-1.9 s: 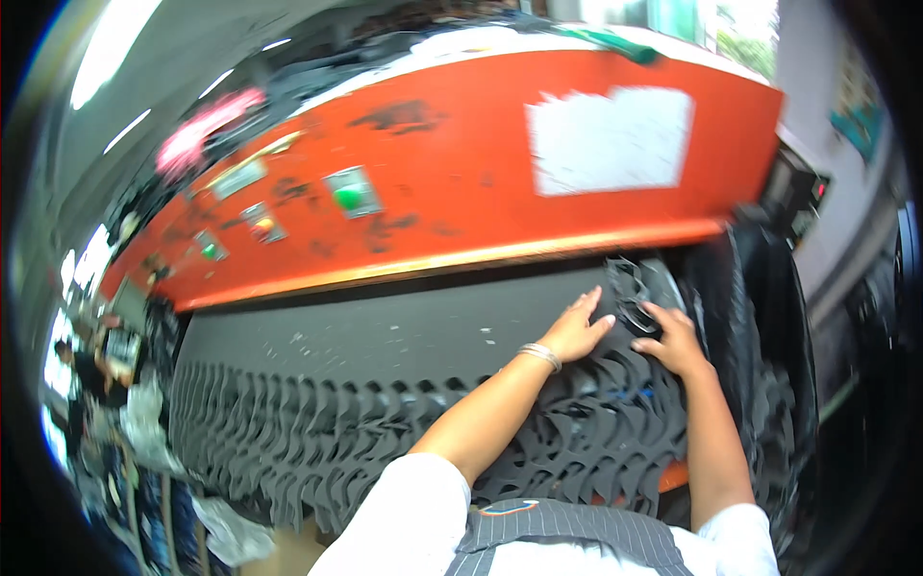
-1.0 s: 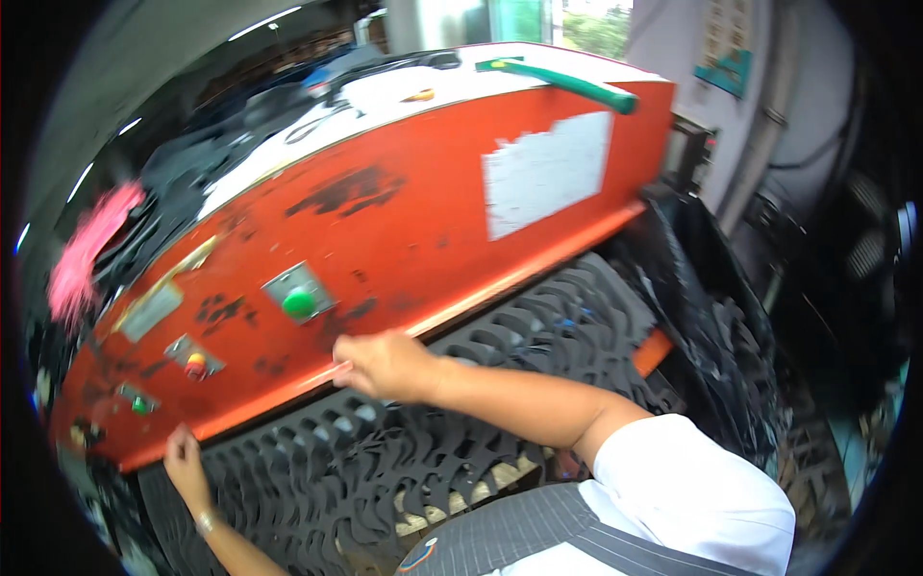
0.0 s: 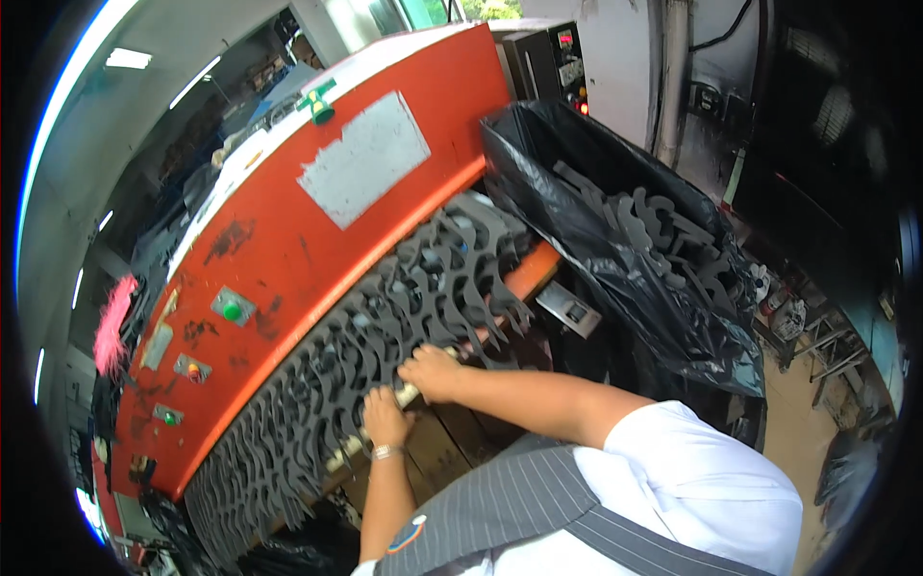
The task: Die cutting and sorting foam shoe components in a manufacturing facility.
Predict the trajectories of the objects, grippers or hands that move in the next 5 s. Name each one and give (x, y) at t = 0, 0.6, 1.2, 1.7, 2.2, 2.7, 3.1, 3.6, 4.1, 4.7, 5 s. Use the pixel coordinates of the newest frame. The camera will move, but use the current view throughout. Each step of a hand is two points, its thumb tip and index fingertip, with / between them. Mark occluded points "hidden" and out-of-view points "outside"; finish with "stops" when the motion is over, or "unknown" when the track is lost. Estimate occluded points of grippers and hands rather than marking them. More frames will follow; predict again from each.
curved metal cutting die: hidden (410, 206) (429, 177) (601, 153) (683, 172) (625, 200) (689, 256) (734, 223) (410, 226) (405, 208) (410, 198)
large gray foam sheet with cutouts: (343, 367) (346, 350) (378, 279) (413, 324) (403, 298) (369, 358) stops
curved gray foam piece: hidden hidden hidden (585, 161) (667, 179) (605, 200) (676, 270) (578, 181) hidden hidden hidden
left hand: (412, 415)/(391, 394) (408, 421)/(389, 396) (388, 236)/(388, 234) (432, 219)/(445, 205) (372, 200)/(362, 190) (616, 202)/(616, 183) (663, 279)/(669, 248) (588, 178)/(574, 180) (407, 259)/(394, 247) (415, 251)/(399, 229) (419, 248)/(400, 226)
right hand: (427, 397)/(409, 375) (393, 332)/(398, 319) (435, 178)/(441, 183) (642, 184)/(622, 165) (682, 216)/(687, 202) (614, 255)/(616, 237) (663, 321)/(671, 308) (708, 246)/(721, 234) (438, 261)/(438, 238) (433, 247)/(427, 221) (435, 241)/(429, 219)

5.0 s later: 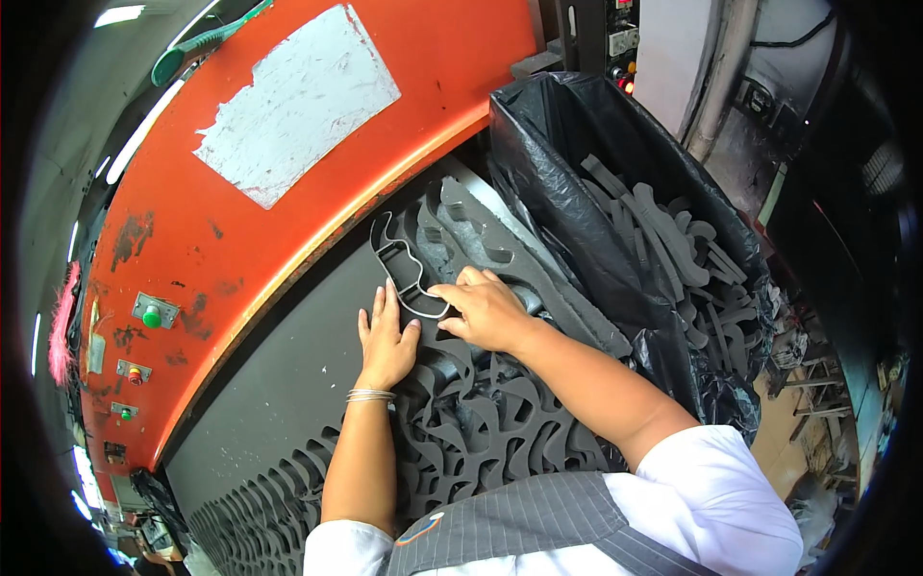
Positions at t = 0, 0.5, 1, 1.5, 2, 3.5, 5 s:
curved metal cutting die: (405, 268) (410, 358) hidden hidden hidden (382, 265) (373, 339)
large gray foam sheet with cutouts: (335, 410) (335, 410) (335, 410) (335, 410) (316, 477) (317, 420) (317, 420)
left hand: (415, 323)/(386, 282) (342, 394)/(321, 366) (178, 495)/(159, 503) (384, 573)/(380, 557) (404, 535)/(397, 531) (307, 415)/(323, 395) (357, 336)/(342, 309)
right hand: (444, 326)/(434, 290) (438, 381)/(426, 342) (217, 466)/(209, 456) (354, 535)/(357, 523) (459, 523)/(439, 505) (400, 260)/(416, 257) (395, 390)/(394, 343)

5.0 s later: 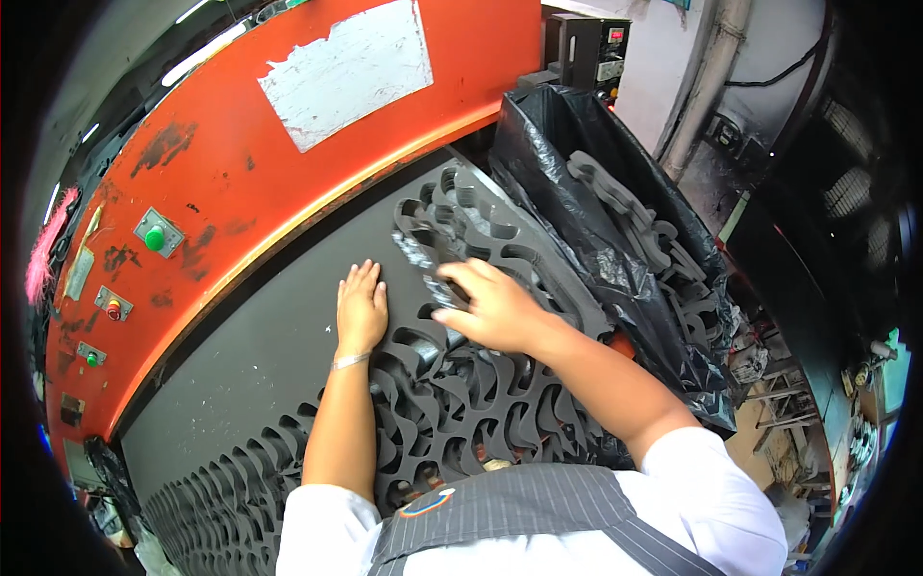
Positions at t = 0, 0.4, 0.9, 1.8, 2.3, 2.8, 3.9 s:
curved metal cutting die: (430, 266) (391, 242) (397, 237) hidden hidden hidden (384, 250)
large gray foam sheet with cutouts: (332, 389) (332, 389) (332, 389) (332, 389) (332, 389) (326, 422) (341, 403)
sliding cutting board with pale edge: hidden hidden hidden outside (361, 552) (405, 532) (394, 523)
left hand: (385, 287)/(372, 259) (377, 287)/(369, 251) (383, 285)/(377, 247) (139, 470)/(117, 466) (384, 552)/(370, 538) (410, 520)/(384, 507) (389, 552)/(373, 519)
right hand: (447, 318)/(448, 272) (420, 304)/(414, 252) (427, 294)/(418, 262) (179, 411)/(177, 391) (383, 520)/(381, 503) (447, 486)/(437, 475) (375, 287)/(394, 262)

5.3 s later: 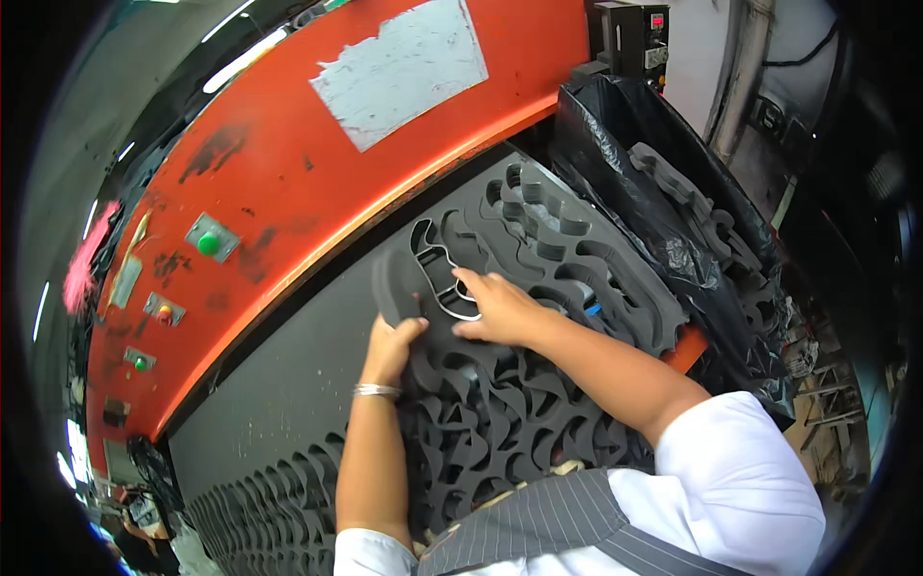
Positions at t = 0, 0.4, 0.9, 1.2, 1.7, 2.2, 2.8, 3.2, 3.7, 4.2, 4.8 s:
curved metal cutting die: (441, 271) (445, 254) (461, 340) hidden hidden hidden hidden (475, 327) (440, 261) (478, 271) (384, 297)
large gray foam sheet with cutouts: (404, 382) (404, 382) (404, 382) (404, 382) (404, 382) (408, 341) (388, 399) (392, 399) (397, 392) stops
sliding cutting board with pale edge: hidden hidden hidden outside (453, 531) (496, 476) (493, 487) (482, 494) hidden hidden (471, 512)
curved gray foam piece: (399, 307) (423, 295) (226, 447) (179, 473) (320, 527) (824, 277) hidden hidden hidden hidden hidden
curved gray foam piece: hidden hidden hidden hidden hidden hidden hidden hidden hidden (459, 264) (301, 383)
left hand: (415, 322)/(412, 300) (446, 318)/(430, 280) (228, 428)/(222, 431) (184, 463)/(171, 471) (307, 526)/(310, 491) (500, 497)/(476, 482) (507, 487)/(480, 486) (507, 500)/(479, 495) (411, 449)/(418, 424) (475, 279)/(477, 257) (329, 382)/(321, 371)
right hand: (462, 326)/(459, 285) (477, 314)/(467, 277) (452, 394)/(442, 344) (256, 440)/(248, 409) (387, 550)/(372, 515) (800, 305)/(822, 288) (729, 402)/(726, 399) (704, 307)/(704, 282) (452, 273)/(466, 257) (521, 325)/(519, 290) (403, 348)/(426, 331)

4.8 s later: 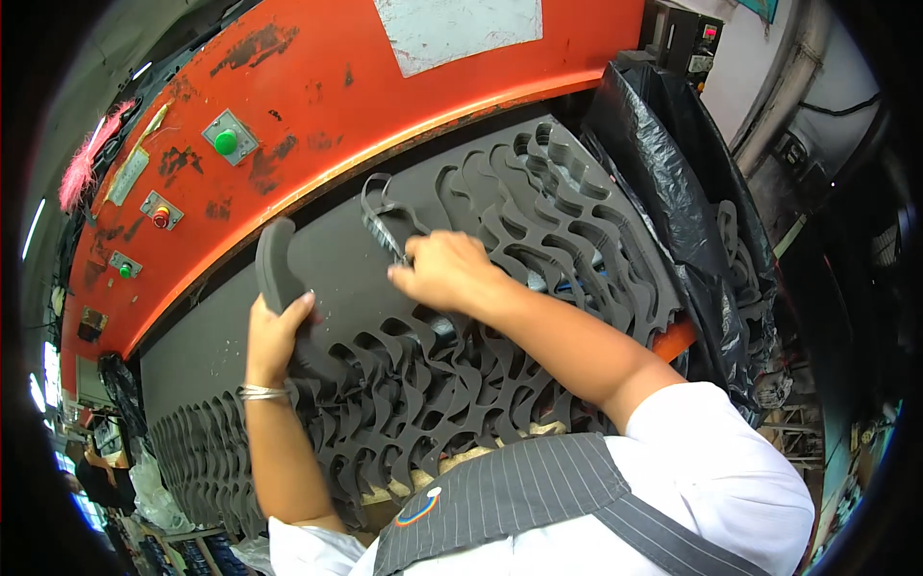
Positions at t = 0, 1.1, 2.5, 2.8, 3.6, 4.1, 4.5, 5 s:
curved metal cutting die: (392, 223) (429, 232) hidden hidden (442, 281) (455, 216) (376, 304) (403, 245)
large gray foam sheet with cutouts: (389, 331) (389, 331) (427, 295) (415, 288) (361, 375) (395, 378) stops
sliding cutting board with pale edge: (440, 468) hidden (438, 414) (434, 412) (435, 474) (427, 487) stops
curved gray foam piece: (287, 300) (404, 264) (792, 300) (796, 289) hidden hidden hidden hidden
curved gray foam piece: hidden hidden hidden hidden hidden (447, 241) (351, 315) (379, 292)
left hand: (316, 303)/(310, 292) (413, 274)/(403, 243) (426, 472)/(404, 446) (430, 467)/(407, 456) (453, 500)/(428, 475) (372, 288)/(386, 274) (351, 332)/(336, 293) (392, 300)/(389, 277)
right hand: (400, 280)/(425, 270) (444, 278)/(441, 240) (762, 354)/(753, 337) (776, 309)/(774, 304) (450, 285)/(461, 259) (469, 250)/(469, 238) (409, 372)/(415, 346) (418, 312)/(422, 261)

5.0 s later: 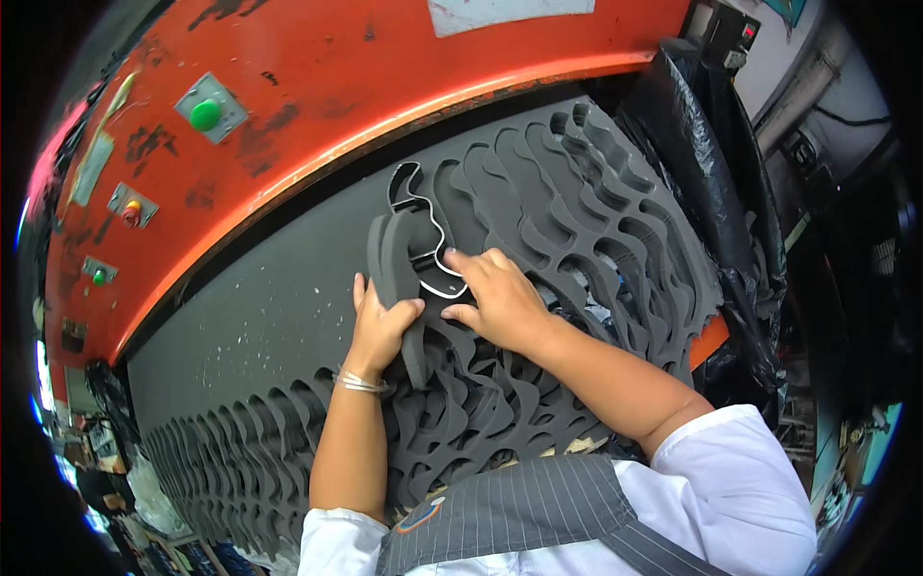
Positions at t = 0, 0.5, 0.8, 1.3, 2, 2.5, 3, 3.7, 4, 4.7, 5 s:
curved metal cutting die: (425, 230) (425, 225) (440, 299) hidden hidden hidden hidden (427, 222) (440, 217) (376, 233) (380, 234)
large gray foam sheet with cutouts: (404, 338) (404, 338) (404, 338) (404, 338) (404, 280) (396, 278) (357, 329) (377, 348) stops
sliding cutting board with pale edge: (451, 477) (451, 477) (451, 477) (451, 477) (449, 429) (455, 423) (447, 436) (448, 478) (449, 503) (449, 503) hidden
curved gray foam piece: (398, 288) (406, 280) (201, 359) (132, 452) (759, 397) hidden hidden hidden hidden hidden hidden
curved gray foam piece: hidden hidden hidden hidden hidden hidden hidden hidden (432, 256) (325, 308) (359, 291)
left hand: (417, 300)/(406, 267) (424, 307)/(407, 261) (209, 341)/(207, 340) (136, 448)/(132, 434) (454, 485)/(432, 470) (451, 475)/(428, 474) (458, 473)/(435, 469) (379, 322)/(388, 295) (392, 247)/(404, 237) (345, 303)/(343, 286) (374, 304)/(373, 279)
right hand: (448, 312)/(451, 251) (456, 301)/(451, 256) (457, 332)/(466, 277) (259, 412)/(272, 391) (738, 441)/(748, 426) (738, 408)/(737, 395) (769, 534)/(777, 524) (424, 270)/(446, 245) (448, 271)/(455, 227) (384, 300)/(404, 274) (416, 316)/(409, 270)

